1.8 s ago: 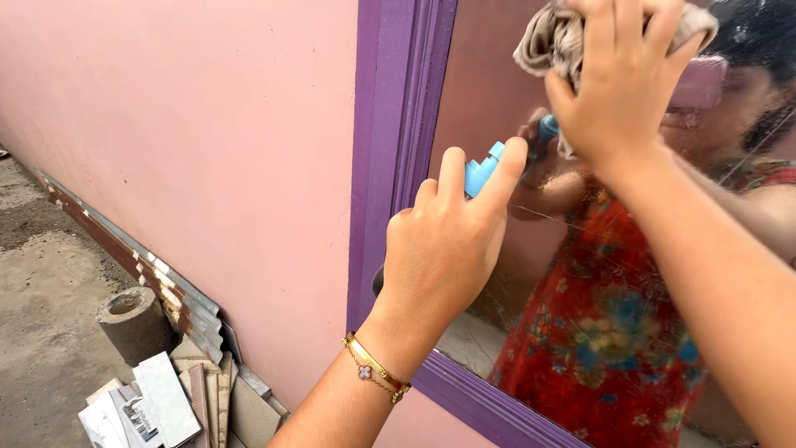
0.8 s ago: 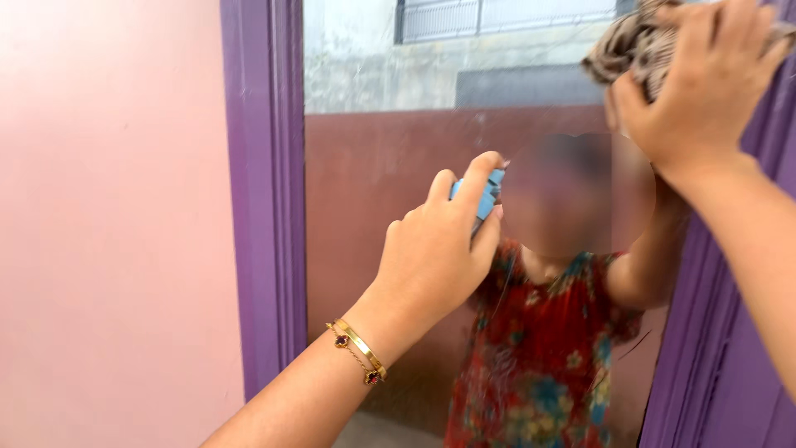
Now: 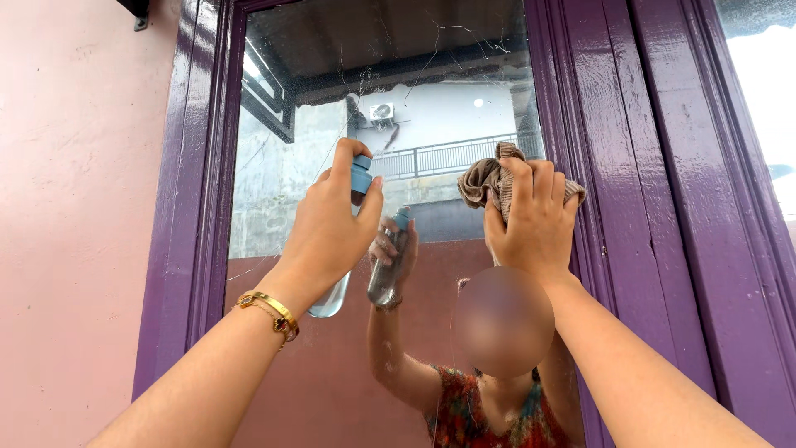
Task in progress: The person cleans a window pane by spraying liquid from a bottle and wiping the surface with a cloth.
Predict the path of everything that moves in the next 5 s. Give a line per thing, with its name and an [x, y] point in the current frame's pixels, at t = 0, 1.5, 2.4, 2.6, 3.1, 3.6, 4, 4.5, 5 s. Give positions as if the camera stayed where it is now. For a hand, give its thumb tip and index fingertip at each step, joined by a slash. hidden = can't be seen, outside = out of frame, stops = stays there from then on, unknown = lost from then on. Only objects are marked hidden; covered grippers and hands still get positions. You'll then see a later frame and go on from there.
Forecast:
clear spray bottle with blue cap: [342, 236] [158, 302] [335, 299] [299, 302] [163, 366] [146, 372] [260, 347] [293, 341] [122, 410]
beige ribbed cloth: [516, 189] [303, 228] [503, 191] [471, 196] [310, 232] [275, 288] [422, 240] [519, 250] [341, 257]
left hand: [380, 185]/[367, 157] [211, 248]/[195, 218] [370, 248]/[362, 222] [332, 255]/[325, 233] [213, 310]/[198, 281] [209, 311]/[187, 283] [308, 293]/[291, 262] [338, 284]/[328, 254] [195, 339]/[179, 308]
right hand: [491, 202]/[508, 163] [289, 244]/[292, 208] [472, 193]/[513, 155] [443, 198]/[485, 161] [294, 240]/[301, 213] [274, 309]/[256, 280] [410, 263]/[412, 223] [493, 261]/[522, 225] [320, 274]/[335, 237]

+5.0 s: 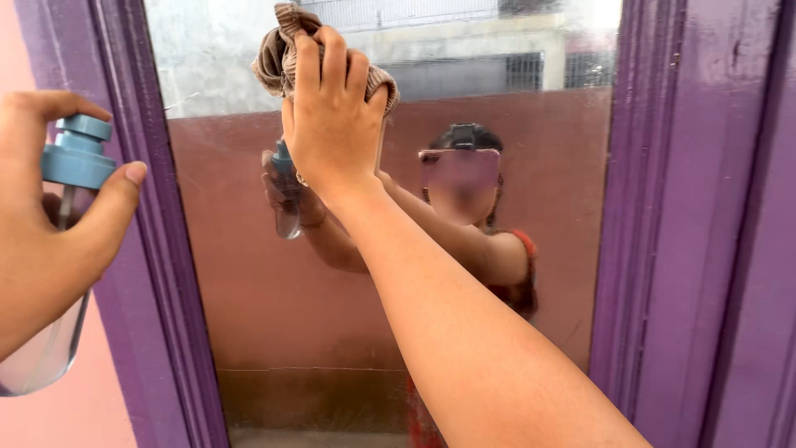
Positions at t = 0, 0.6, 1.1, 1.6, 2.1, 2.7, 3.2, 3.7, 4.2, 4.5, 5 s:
clear spray bottle with blue cap: [55, 255] outside [74, 312] [335, 241] [292, 298] outside outside outside outside outside outside
beige ribbed cloth: [321, 72] [188, 96] [259, 172] [472, 106] [534, 130] [207, 200] [384, 265] [395, 397] [360, 299] outside [289, 316]
left hand: [135, 169]/[94, 122] outside [160, 231]/[120, 182] [398, 180]/[369, 132] [350, 239]/[319, 195] [84, 372]/[45, 330] [216, 386]/[186, 349] outside outside outside outside
right hand: [294, 99]/[311, 37] [173, 123]/[156, 71] [250, 201]/[229, 158] [443, 143]/[460, 78] [496, 155]/[543, 94] [190, 227]/[170, 178] [375, 286]/[361, 251] [396, 424]/[396, 388] [353, 343]/[334, 303] outside [285, 356]/[255, 325]

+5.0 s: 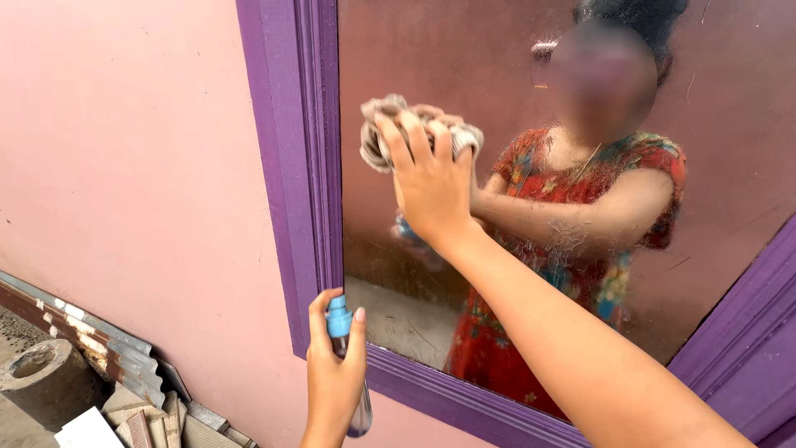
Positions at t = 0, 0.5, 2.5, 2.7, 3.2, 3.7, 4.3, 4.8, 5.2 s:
clear spray bottle with blue cap: [347, 366] [370, 393] outside hidden hidden outside outside outside outside
beige ribbed cloth: [415, 137] [416, 331] outside outside hidden outside outside outside outside
left hand: [361, 313]/[342, 294] [385, 346]/[368, 325] outside unknown
right hand: [404, 177]/[385, 136] [410, 355]/[393, 336] outside outside unknown

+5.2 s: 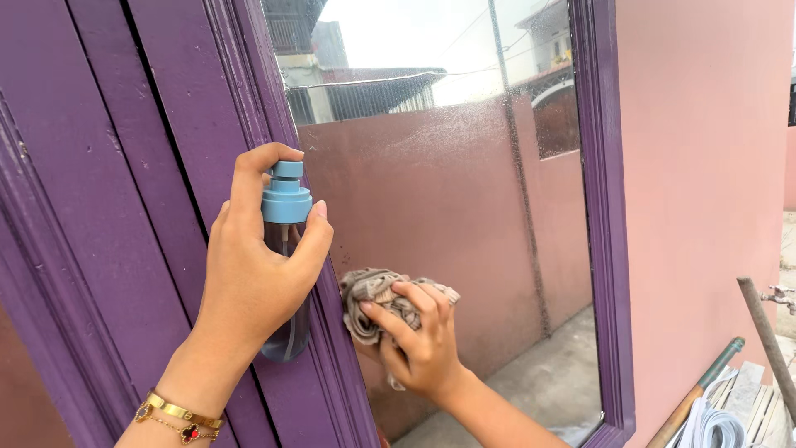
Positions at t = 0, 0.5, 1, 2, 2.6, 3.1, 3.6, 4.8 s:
clear spray bottle with blue cap: [285, 261] [287, 258] [286, 257] [297, 253] [303, 253] [306, 252] [313, 258] [319, 254]
beige ribbed cloth: [393, 309] [407, 126] [455, 223] [456, 157] [485, 309] [408, 354] [511, 315] [547, 328]
left hand: [321, 211]/[294, 160] [324, 208]/[297, 156] [321, 208]/[294, 153] [329, 203]/[305, 154] [327, 203]/[304, 151] [329, 203]/[305, 153] [335, 209]/[315, 161] [343, 208]/[326, 163]
right hand: [387, 320]/[371, 290] [389, 128]/[398, 79] [460, 234]/[450, 193] [444, 162]/[453, 118] [485, 318]/[486, 288] [401, 381]/[388, 364] [505, 323]/[522, 296] [540, 332]/[555, 305]

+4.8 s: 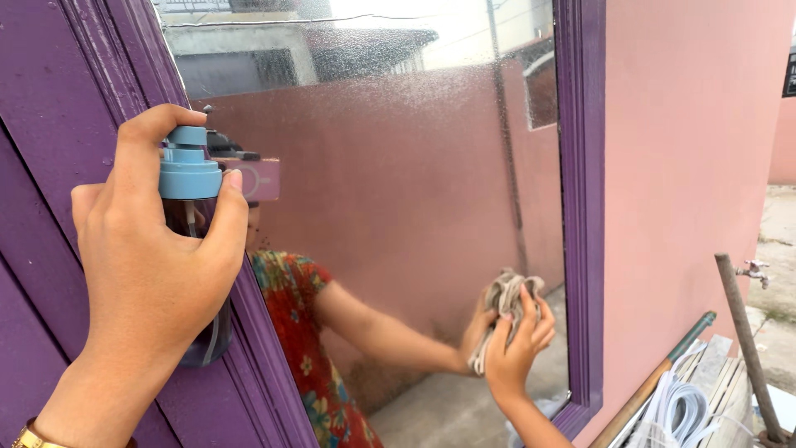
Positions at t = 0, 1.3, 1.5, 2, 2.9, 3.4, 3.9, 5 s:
clear spray bottle with blue cap: [195, 245] [193, 250] [194, 250] [197, 250] [372, 329] [356, 316] [173, 248] [192, 245]
beige ribbed cloth: [512, 314] [410, 324] [505, 272] [462, 324] [512, 269] [468, 344] [530, 244] [382, 232]
left hand: [233, 186]/[195, 126] [232, 190]/[196, 138] [235, 189]/[197, 142] [239, 190]/[203, 128] [440, 293]/[446, 251] [430, 276]/[425, 236] [239, 171]/[217, 118] [253, 188]/[233, 126]
right hand: [505, 317]/[521, 289] [404, 348]/[390, 334] [501, 274]/[515, 243] [457, 338]/[454, 314] [508, 276]/[518, 248] [461, 357]/[467, 328] [526, 246]/[543, 217] [370, 259]/[359, 221]

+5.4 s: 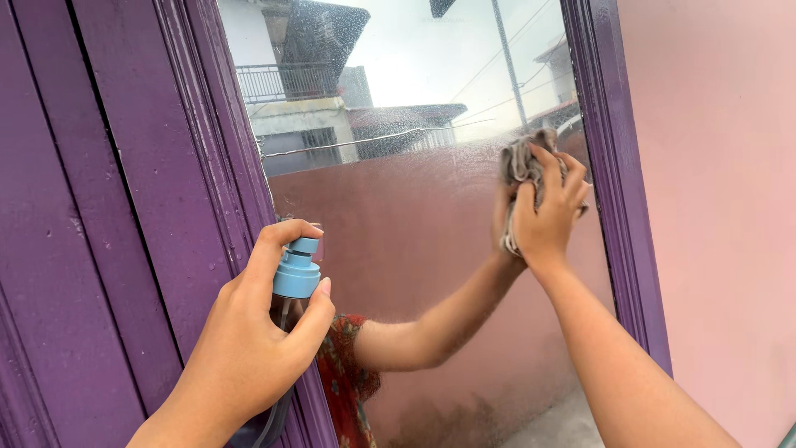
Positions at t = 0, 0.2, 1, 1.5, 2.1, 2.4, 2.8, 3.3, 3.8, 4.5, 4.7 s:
clear spray bottle with blue cap: [276, 348] [278, 347] [281, 326] [261, 356] [272, 446] outside outside outside outside outside outside
beige ribbed cloth: [537, 180] [584, 255] [392, 102] [365, 329] [362, 331] [485, 288] outside [506, 405] outside outside [560, 395]
left hand: [327, 293]/[313, 241] [327, 289]/[313, 238] [324, 292]/[306, 238] [304, 296]/[267, 243] [315, 378]/[292, 325] outside/[317, 391] outside outside outside outside outside
right hand: [529, 188]/[533, 153] [582, 251]/[596, 228] [375, 135]/[366, 80] [344, 367]/[326, 356] [347, 369]/[330, 344] [471, 299]/[472, 259] outside [497, 427]/[488, 391] outside outside [558, 409]/[544, 381]

